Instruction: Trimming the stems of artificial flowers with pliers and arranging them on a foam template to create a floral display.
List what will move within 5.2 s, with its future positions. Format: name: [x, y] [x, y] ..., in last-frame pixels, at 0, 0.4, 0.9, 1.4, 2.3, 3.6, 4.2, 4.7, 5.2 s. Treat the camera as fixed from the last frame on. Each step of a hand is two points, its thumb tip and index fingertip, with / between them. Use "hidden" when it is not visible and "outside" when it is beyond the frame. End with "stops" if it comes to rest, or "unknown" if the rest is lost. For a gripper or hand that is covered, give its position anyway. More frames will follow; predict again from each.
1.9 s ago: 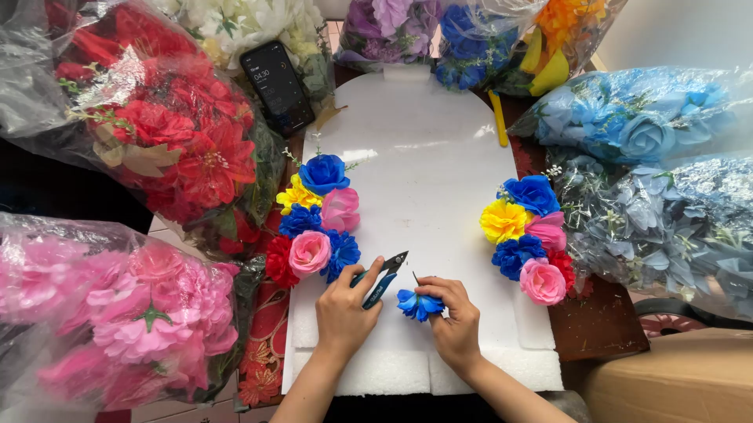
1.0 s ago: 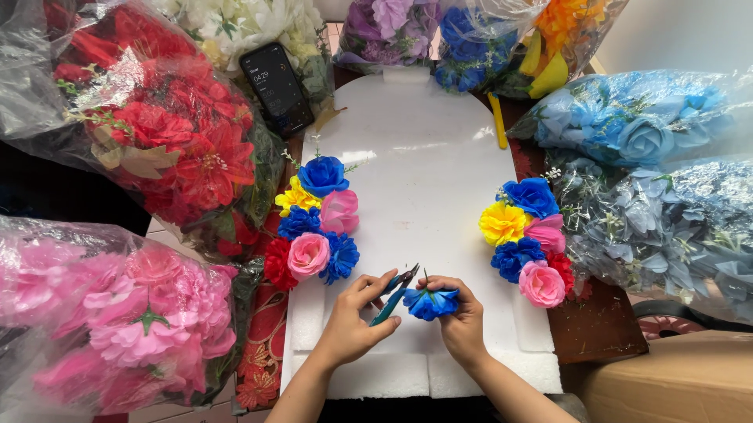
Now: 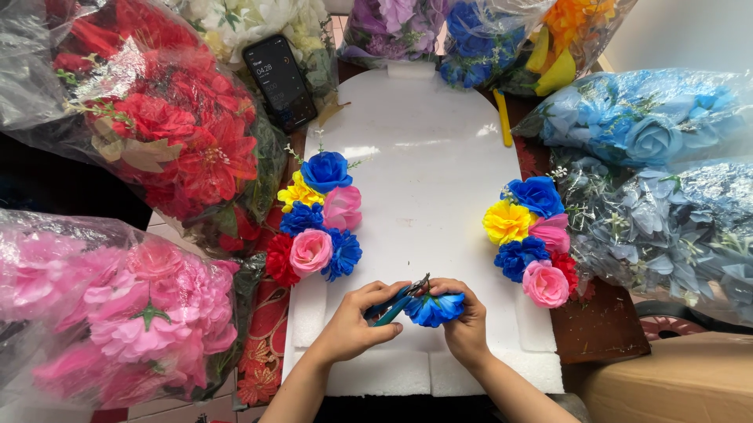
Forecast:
blue-handled cutting pliers: [401, 300] [400, 295] [400, 295] [403, 299] [406, 299] [394, 281] [393, 282] [393, 283] [389, 272]
dark blue artificial flower: [434, 308] [426, 305] [435, 307] [437, 307] [433, 305] [441, 295] [450, 285] [448, 277] [500, 272]
left hand: [400, 327]/[413, 284] [399, 323]/[409, 282] [405, 324]/[410, 278] [406, 327]/[415, 280] [407, 325]/[417, 283] [385, 303]/[387, 262] [390, 309]/[381, 260] [391, 309]/[380, 260] [387, 297]/[375, 254]
right hand: [432, 301]/[433, 295] [442, 310]/[424, 287] [436, 296]/[432, 292] [436, 299]/[435, 293] [435, 298]/[431, 288] [441, 291]/[440, 280] [454, 279]/[441, 273] [448, 274]/[431, 260] [507, 272]/[500, 258]

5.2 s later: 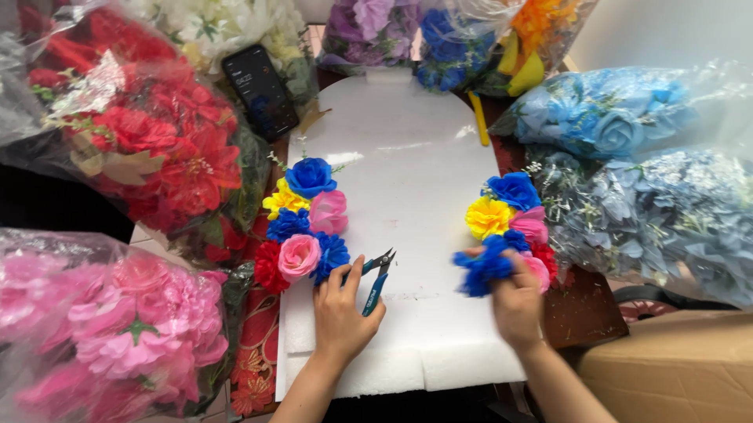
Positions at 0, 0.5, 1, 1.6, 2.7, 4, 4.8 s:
blue-handled cutting pliers: [376, 275] [380, 281] [397, 304] [394, 300] [397, 301] [396, 300] [342, 290]
dark blue artificial flower: [484, 268] [486, 315] [484, 320] [543, 303] [568, 297] [545, 300] [555, 305]
left hand: [376, 300]/[361, 258] [379, 305]/[367, 263] [391, 327]/[394, 286] [389, 324]/[391, 282] [391, 324]/[392, 282] [391, 325]/[390, 282] [356, 298]/[345, 264]
right hand: [490, 267]/[483, 255] [497, 320]/[498, 303] [496, 324]/[493, 308] [556, 307]/[561, 296] [564, 300]/[577, 288] [545, 304]/[558, 288] [414, 259]/[400, 258]

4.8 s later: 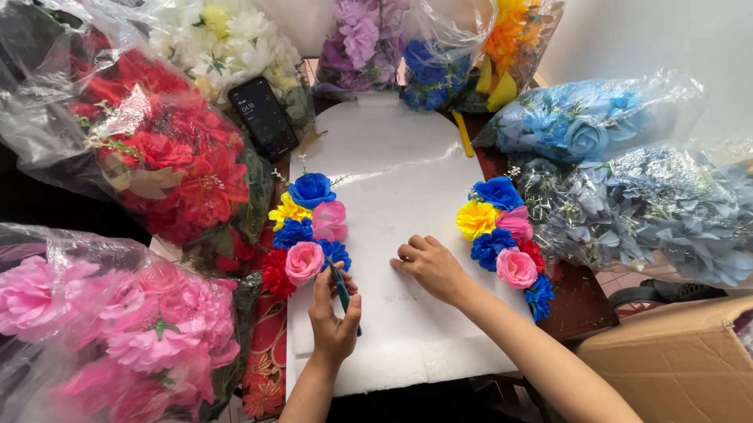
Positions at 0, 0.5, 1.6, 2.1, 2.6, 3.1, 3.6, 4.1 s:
blue-handled cutting pliers: [341, 288] [347, 291] [347, 290] [388, 303] [377, 303] stops
left hand: [355, 295]/[343, 265] [360, 295]/[346, 266] [363, 295]/[346, 267] [386, 323]/[388, 282] [369, 325]/[376, 283] stops
right hand: [408, 263]/[395, 263] [439, 303]/[416, 299] [424, 305]/[424, 307] [430, 307]/[429, 303] [423, 310]/[423, 307] [416, 300]/[424, 308] [564, 265]/[563, 270] [568, 282]/[568, 291]

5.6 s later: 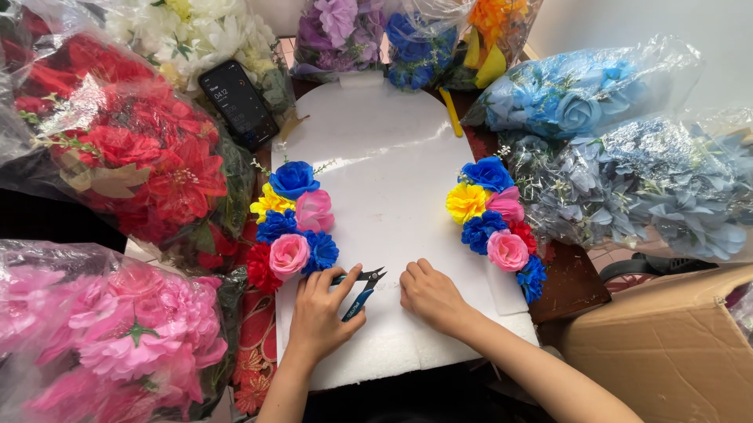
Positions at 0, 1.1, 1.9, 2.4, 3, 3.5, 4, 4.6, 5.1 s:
blue-handled cutting pliers: [364, 288] [365, 291] [364, 290] [365, 290] [364, 290] [365, 292] [365, 293] [363, 287] [365, 269]
left hand: [361, 308]/[359, 266] [361, 310]/[362, 269] [361, 310]/[361, 268] [360, 309]/[361, 268] [361, 310]/[362, 268] [360, 311]/[361, 269] [356, 314]/[362, 272] [363, 309]/[358, 267] [376, 286]/[351, 252]
right hand: [406, 285]/[409, 284] [562, 261]/[558, 267] [412, 289]/[418, 294] [411, 289]/[414, 289] [423, 291]/[420, 297] [530, 243]/[531, 247] [561, 262]/[559, 265] stops

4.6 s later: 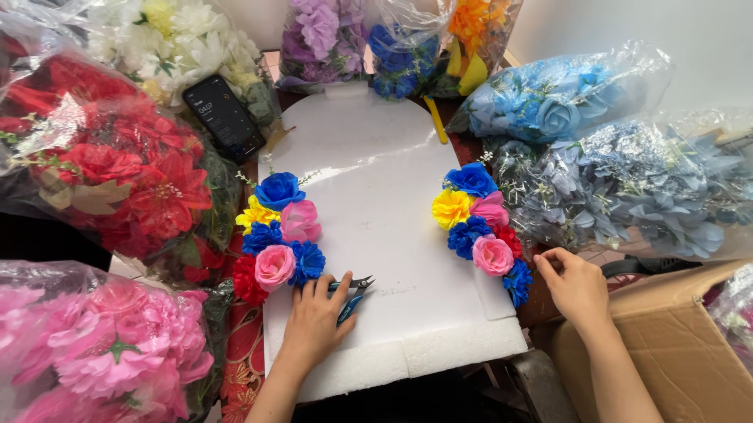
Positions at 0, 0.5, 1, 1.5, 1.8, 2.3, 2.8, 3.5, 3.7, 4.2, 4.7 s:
blue-handled cutting pliers: [354, 294] [356, 276] [353, 273] [351, 272] [350, 272] [344, 289] stops
ruffled pink artificial flower: [15, 323] [15, 323] [15, 323] [15, 323] [15, 323] [15, 323] [20, 311] outside [78, 383] outside [270, 324]
left hand: [354, 316]/[348, 274] [367, 292]/[341, 260] [367, 290]/[345, 258] [366, 286]/[343, 258] [365, 285]/[342, 260] [156, 331]/[170, 277] [34, 317]/outside outside [79, 386]/[71, 342] outside [270, 329]/[272, 311]
right hand: [540, 259]/[540, 264] [543, 260]/[543, 265] [494, 298]/[492, 291] [402, 383]/[396, 384] [399, 380]/[384, 374] [401, 376]/[390, 360] [400, 375]/[395, 367] [409, 376]/[402, 369] [411, 380]/[402, 371] [417, 373]/[411, 366] [412, 374]/[410, 369]

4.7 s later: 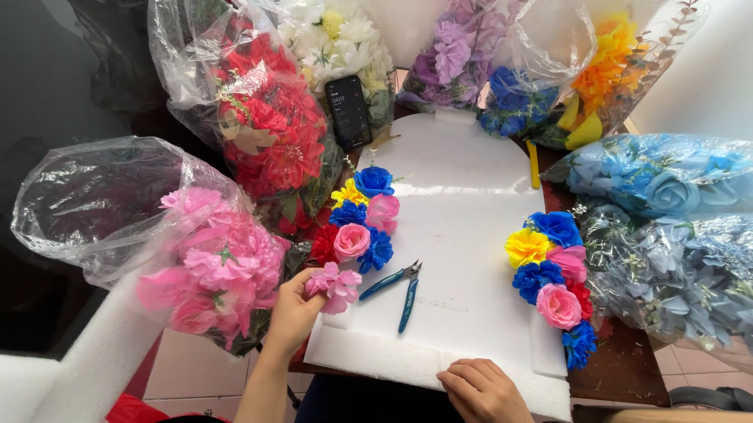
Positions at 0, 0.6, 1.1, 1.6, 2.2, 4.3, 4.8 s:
ruffled pink artificial flower: [333, 287] [337, 280] [368, 276] [371, 276] [320, 273] [326, 276] [326, 276]
ruffled pink artificial flower: [192, 206] [192, 206] [192, 206] [192, 206] [192, 206] [196, 211] [161, 236]
left hand: [330, 291]/[337, 278] [333, 284]/[335, 277] [369, 288]/[358, 272] [373, 284]/[365, 274] [314, 275]/[306, 267] [168, 228]/[207, 197] unknown

